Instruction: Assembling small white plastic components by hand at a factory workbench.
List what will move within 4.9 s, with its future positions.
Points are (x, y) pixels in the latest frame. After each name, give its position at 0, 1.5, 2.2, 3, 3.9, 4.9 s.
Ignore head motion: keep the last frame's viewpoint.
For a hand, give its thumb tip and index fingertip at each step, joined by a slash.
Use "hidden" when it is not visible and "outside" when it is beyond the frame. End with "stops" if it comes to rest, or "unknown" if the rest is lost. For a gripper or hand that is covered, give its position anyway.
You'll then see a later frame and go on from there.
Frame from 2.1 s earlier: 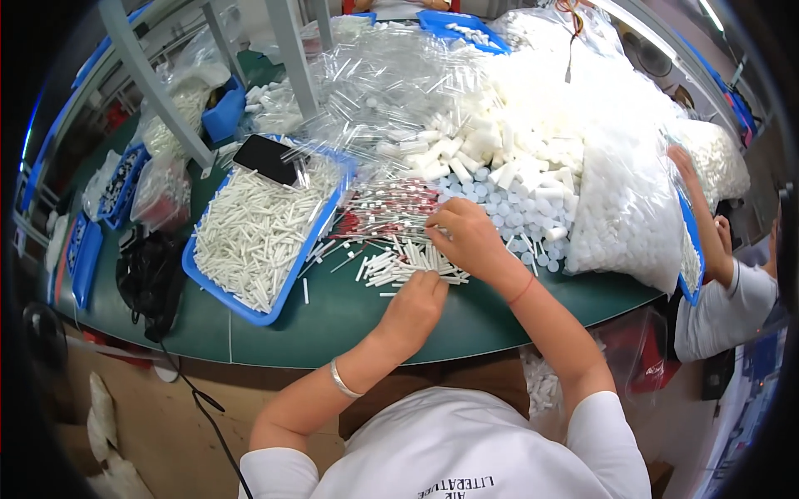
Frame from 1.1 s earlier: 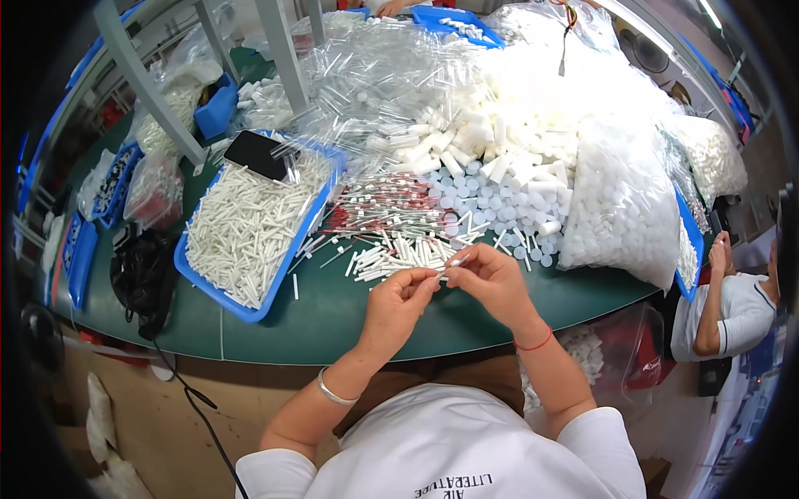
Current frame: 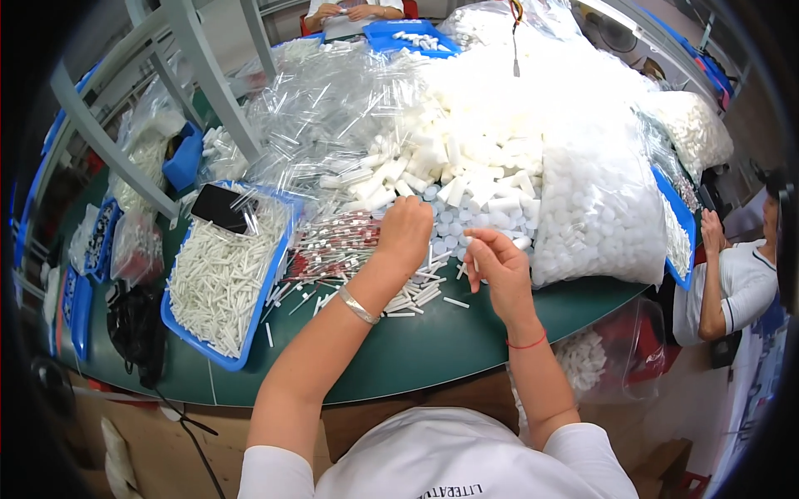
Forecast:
thin white sleeve: hidden (468, 280) hidden hidden (447, 209) (416, 252)
round translucent cap: hidden (431, 278) (421, 246) hidden hidden hidden
thick white plastic cylinder: hidden hidden hidden hidden (416, 200) (399, 259)
left hand: (421, 224)/(421, 220) (423, 280)/(431, 270) (413, 251)/(409, 235) (346, 186)/(349, 160) (420, 205)/(414, 195) (399, 258)/(400, 248)
right hand: (478, 240)/(470, 235) (457, 283)/(456, 275) (433, 247)/(431, 251) (454, 216)/(454, 214) (447, 221)/(445, 210) (431, 254)/(425, 244)

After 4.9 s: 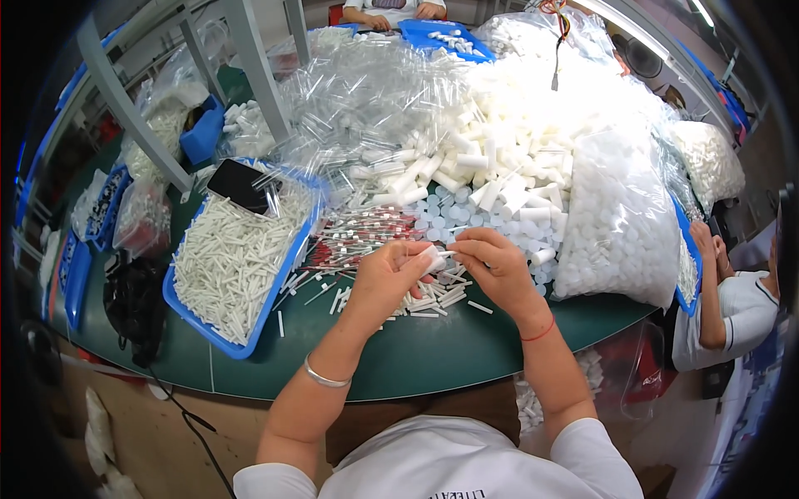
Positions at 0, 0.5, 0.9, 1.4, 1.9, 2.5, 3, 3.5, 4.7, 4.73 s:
thick white plastic cylinder: (428, 258) (430, 268) (450, 266) (434, 289) (447, 269) (453, 289) (437, 290) (504, 371) hidden hidden
left hand: (430, 257)/(429, 248) (438, 273)/(431, 251) (445, 284)/(440, 263) (454, 288)/(438, 282) (439, 259)/(447, 281) (445, 275)/(454, 300) (432, 256)/(447, 293) (495, 329)/(511, 363) (429, 324)/(436, 312) (428, 324)/(435, 313)
right hand: (460, 257)/(456, 246) (440, 290)/(435, 266) (456, 272)/(455, 252) (446, 296)/(438, 273) (449, 290)/(443, 263) (449, 298)/(415, 270) (450, 270)/(422, 256) (501, 389)/(516, 341) (385, 211)/(387, 206) (375, 211)/(378, 206)

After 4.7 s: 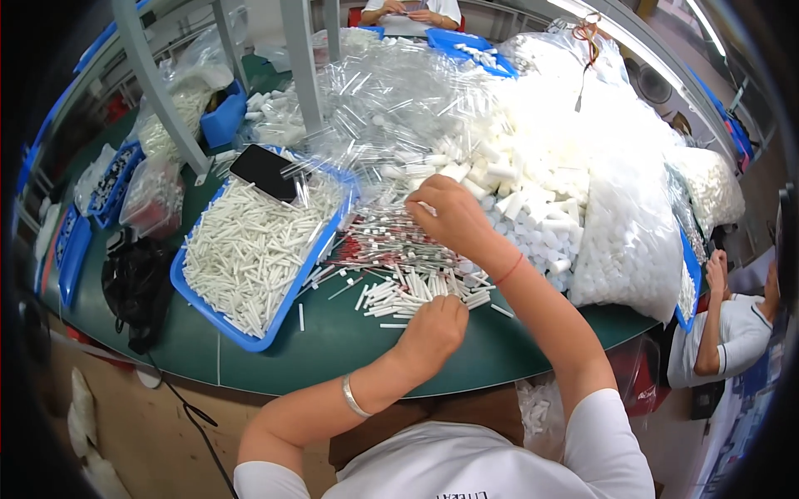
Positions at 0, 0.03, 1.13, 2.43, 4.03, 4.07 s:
thin red-tipped wire pin: (403, 201) (403, 201) (439, 221) (467, 269) (523, 229) (523, 229)
thin white sleeve: hidden hidden hidden (445, 269) (545, 224) (545, 225)
left hand: (450, 325)/(458, 314) (449, 325)/(457, 315) (464, 300)/(467, 290) (439, 275)/(439, 267) (467, 218)/(474, 212) (466, 220)/(473, 216)
right hand: (418, 210)/(419, 206) (408, 210)/(410, 205) (454, 226)/(455, 221) (485, 275)/(483, 267) (526, 235)/(523, 228) (530, 230)/(525, 224)

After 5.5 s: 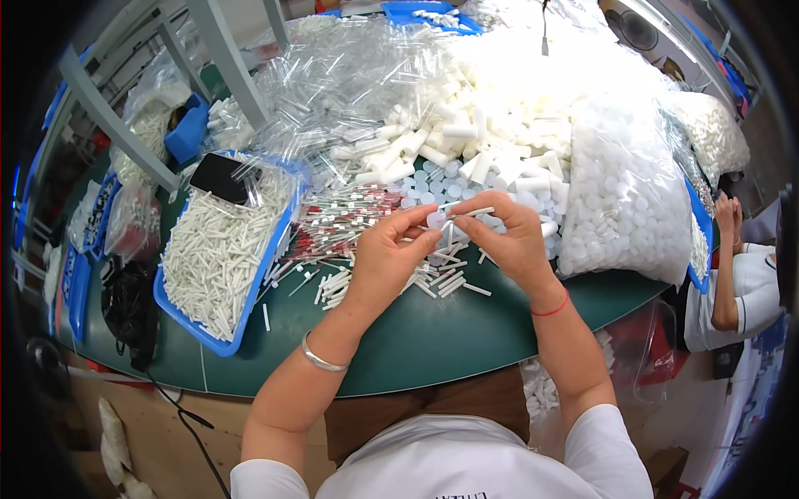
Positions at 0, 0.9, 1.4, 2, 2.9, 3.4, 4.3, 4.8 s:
thin white sleeve: (479, 212) (473, 211) (533, 172) (501, 194) (448, 230) hidden hidden hidden
round translucent cap: (436, 220) (442, 221) (504, 173) hidden hidden hidden hidden hidden
thick white plastic cylinder: hidden hidden hidden (445, 154) (423, 235) (409, 248) (422, 258) (408, 267)
left hand: (434, 237)/(432, 208) (443, 234)/(439, 208) (432, 168)/(432, 157) (451, 160)/(443, 152) (420, 236)/(427, 233) (404, 252)/(398, 229) (413, 259)/(415, 246) (399, 263)/(403, 255)
right hand: (460, 222)/(459, 213) (454, 222)/(448, 217) (519, 167)/(511, 167) (502, 176)/(493, 166) (450, 235)/(444, 224) (440, 246)/(428, 230) (708, 237)/(711, 202) (439, 271)/(435, 254)

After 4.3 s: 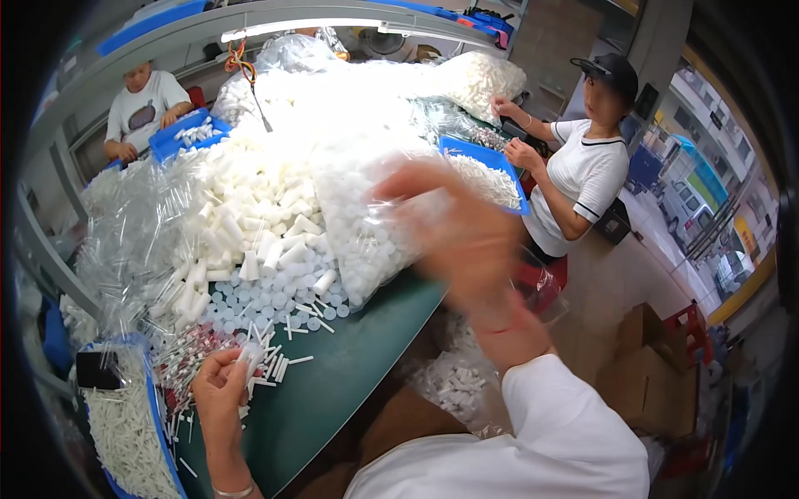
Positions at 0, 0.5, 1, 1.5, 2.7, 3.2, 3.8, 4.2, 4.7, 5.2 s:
round translucent cap: hidden hidden (246, 337) hidden hidden (338, 400) (370, 413) (368, 412) stops
thick white plastic cylinder: (250, 358) (244, 371) (265, 327) (279, 353) hidden (347, 415) (385, 419) stops
left hand: (242, 363)/(240, 352) (238, 371)/(239, 363) (258, 358)/(255, 343) (274, 364)/(275, 357) (248, 355)/(278, 377) (314, 395)/(363, 402) (368, 423)/(384, 403) (366, 420)/(382, 402) (361, 418)/(378, 403) (367, 415)/(380, 406)
right hand: (401, 214)/(389, 184) (263, 362)/(252, 351) (273, 332)/(263, 320) (290, 353)/(278, 345) (259, 368)/(238, 361) (387, 371)/(379, 341) (381, 424)/(382, 430) (375, 422)/(378, 428) (374, 409)/(380, 428) (379, 403)/(382, 429)

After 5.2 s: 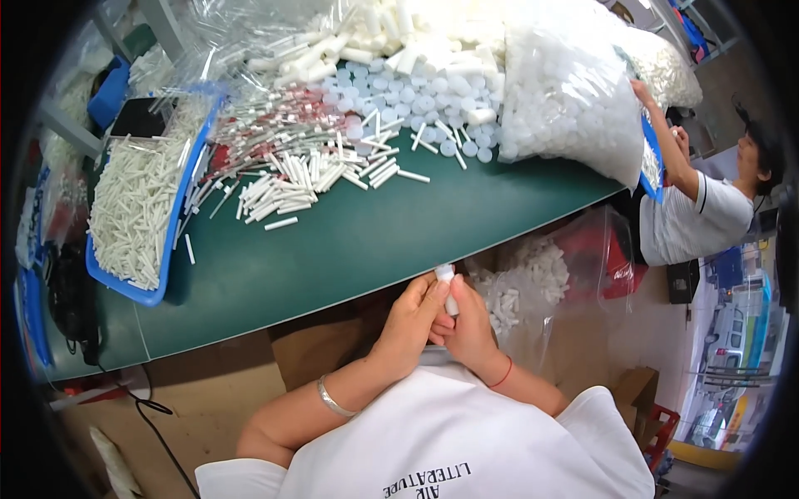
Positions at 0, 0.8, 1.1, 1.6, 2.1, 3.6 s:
round translucent cap: (444, 271) (449, 288) (469, 293) hidden hidden hidden
thick white plastic cylinder: (449, 296) (450, 313) (467, 318) hidden hidden hidden
left hand: (442, 278)/(452, 278) (438, 287)/(465, 301) (461, 301)/(474, 314) (359, 244)/(357, 230) (385, 202)/(390, 182) (374, 172)/(379, 153)
right hand: (459, 273)/(442, 304) (455, 339)/(456, 280) (467, 333)/(475, 285) (520, 333)/(534, 314) (357, 156)/(358, 148) (400, 162)/(401, 154)

